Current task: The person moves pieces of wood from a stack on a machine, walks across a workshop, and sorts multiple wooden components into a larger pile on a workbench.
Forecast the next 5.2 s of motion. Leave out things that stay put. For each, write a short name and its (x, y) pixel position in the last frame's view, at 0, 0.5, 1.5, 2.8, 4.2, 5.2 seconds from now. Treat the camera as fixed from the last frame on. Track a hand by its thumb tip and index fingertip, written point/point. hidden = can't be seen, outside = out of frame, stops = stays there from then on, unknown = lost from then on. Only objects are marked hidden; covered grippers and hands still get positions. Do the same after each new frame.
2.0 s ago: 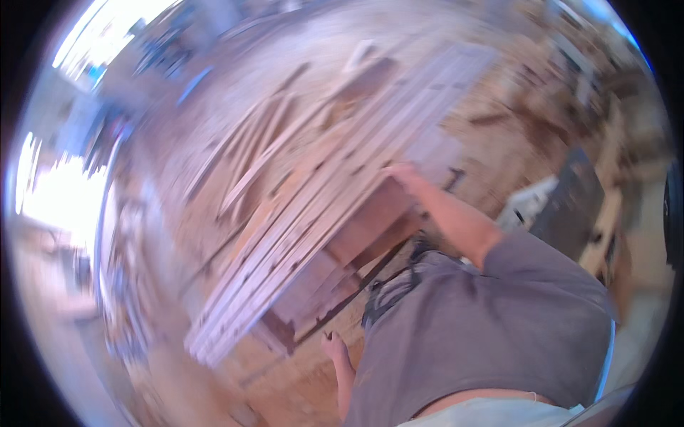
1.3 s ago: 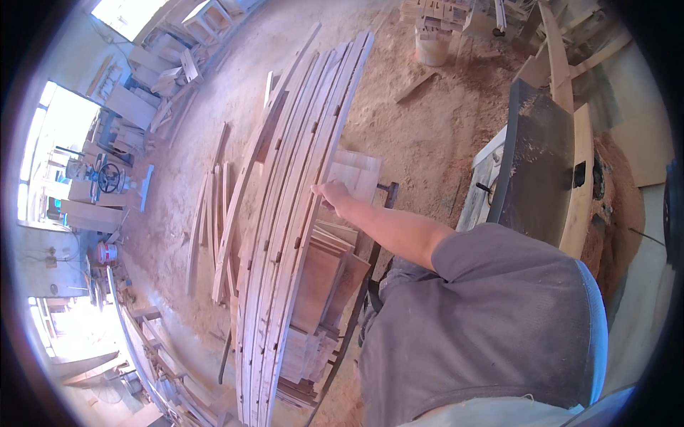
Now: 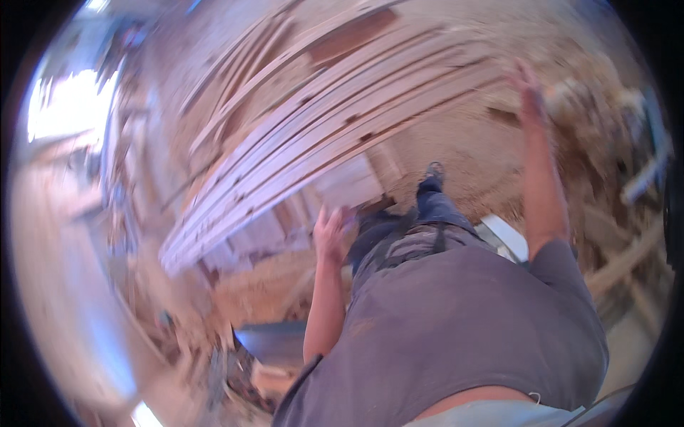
stack of long mortised planks on a handcart: (305, 144) (276, 181) (281, 174) (347, 121) (340, 103) (340, 103)
left hand: (334, 210)/(337, 206) (314, 165)/(309, 168) (329, 159)/(321, 177) (384, 135)/(387, 134) (479, 68)/(467, 82) (480, 38)/(478, 55)
right hand: (507, 67)/(512, 57) (509, 70)/(506, 65) (475, 42)/(467, 44) (467, 58)/(463, 66) (527, 24)/(522, 25) outside

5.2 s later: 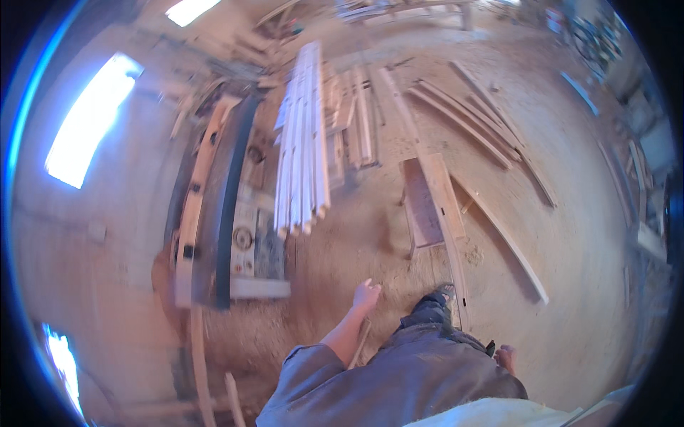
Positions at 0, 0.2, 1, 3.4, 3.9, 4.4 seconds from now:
left hand: (382, 286)/(374, 280) (368, 333)/(360, 328) (378, 408)/(372, 401) unknown
right hand: (499, 351)/(500, 353) (512, 330)/(516, 330) (517, 357)/(518, 354) outside outside (542, 423)/(543, 419)

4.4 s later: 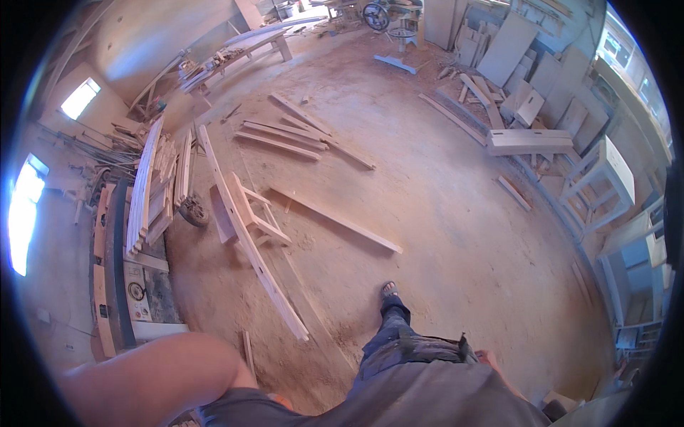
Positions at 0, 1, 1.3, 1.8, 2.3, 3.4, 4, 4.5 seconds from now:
right hand: (478, 358)/(477, 354) (469, 240)/(468, 241) (460, 183)/(459, 184) (419, 134)/(419, 135) (389, 103)/(389, 106) (402, 87)/(403, 90) (347, 44)/(347, 45) (322, 47)/(324, 50)

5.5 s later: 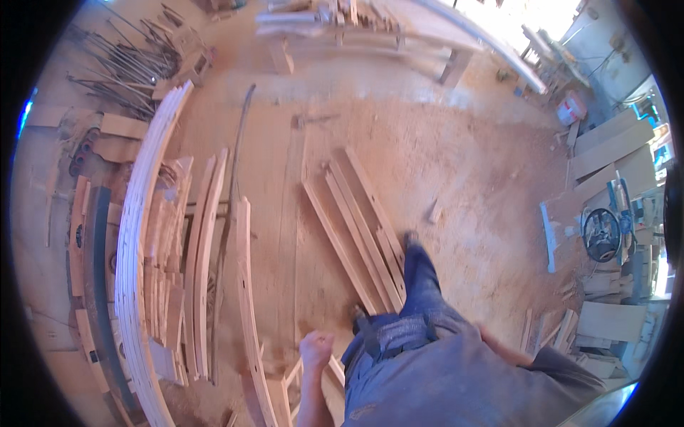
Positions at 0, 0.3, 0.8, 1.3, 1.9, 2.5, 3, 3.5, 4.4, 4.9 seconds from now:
short wooden rail with mortise and tenons: hidden hidden (382, 15) (382, 15) (382, 15) (382, 15) (382, 15) (382, 15) (378, 17) (413, 30)
left hand: (331, 335)/(326, 341) (292, 335)/(290, 345) (378, 303)/(375, 305) (360, 223)/(350, 236) (338, 115)/(335, 122) outside outside outside (381, 18)/(380, 21) (399, 29)/(392, 29)
right hand: (469, 326)/(466, 326) (444, 346)/(439, 344) (454, 330)/(452, 330) (480, 235)/(479, 236) (421, 148)/(416, 150) (404, 83)/(400, 84) (402, 43)/(401, 45) (372, 36)/(379, 32) (386, 25)/(384, 28) (418, 35)/(417, 38)

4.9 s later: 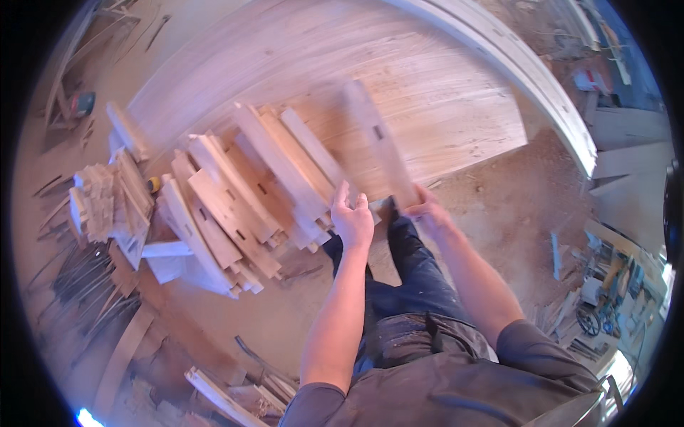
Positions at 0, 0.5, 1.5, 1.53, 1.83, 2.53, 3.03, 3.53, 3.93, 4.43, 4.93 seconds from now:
short wooden rail with mortise and tenons: (382, 144) (414, 130) (401, 130) (400, 131) (402, 136) (414, 138) (423, 136) stops
short wooden rail with mortise and tenons: (280, 160) (278, 162) (355, 171) (357, 170) (373, 168) (384, 163) (387, 160) (376, 163) (375, 166) (403, 183) (403, 184)
left hand: (355, 194)/(335, 183) (316, 187)/(276, 180) (375, 214)/(347, 187) (378, 213)/(350, 185) (393, 204)/(375, 176) (402, 201)/(382, 175) (408, 202)/(386, 174) (386, 200)/(387, 180) (381, 221)/(372, 196) (408, 252)/(373, 229) (406, 245)/(387, 221)
right hand: (409, 215)/(400, 186) (440, 205)/(450, 189) (423, 190)/(434, 185) (423, 190)/(436, 185) (420, 193)/(423, 187) (447, 201)/(431, 204) (415, 220)/(412, 209) (389, 243)/(406, 209) (395, 241)/(398, 219) (410, 208)/(388, 210) (414, 209)/(389, 209)

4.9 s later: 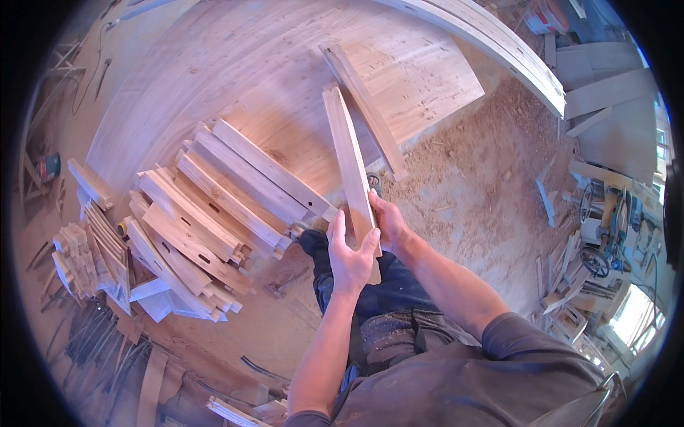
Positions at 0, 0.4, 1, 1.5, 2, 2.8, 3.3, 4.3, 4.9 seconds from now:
short wooden rail with mortise and tenons: (351, 165) (351, 168) (393, 192) (387, 95) (380, 100) stops
short wooden rail with a hole near one end: (274, 170) (274, 170) (274, 170) (274, 170) (274, 170) (275, 157) (273, 170) (289, 166) (294, 159)
left hand: (370, 231)/(343, 209) (374, 201)/(355, 192) (377, 204)/(380, 179) (288, 211)/(279, 203) (320, 238)/(310, 230) (301, 192)/(299, 187) (285, 182)/(296, 173) (305, 190)/(305, 179) (327, 205)/(317, 188)
right hand: (372, 189)/(346, 196) (375, 201)/(353, 209) (430, 168)/(418, 146) (397, 121)/(403, 123) (332, 195)/(338, 165) (343, 193)/(318, 201) (333, 222)/(324, 204) (343, 207)/(335, 197) (358, 200)/(337, 204)

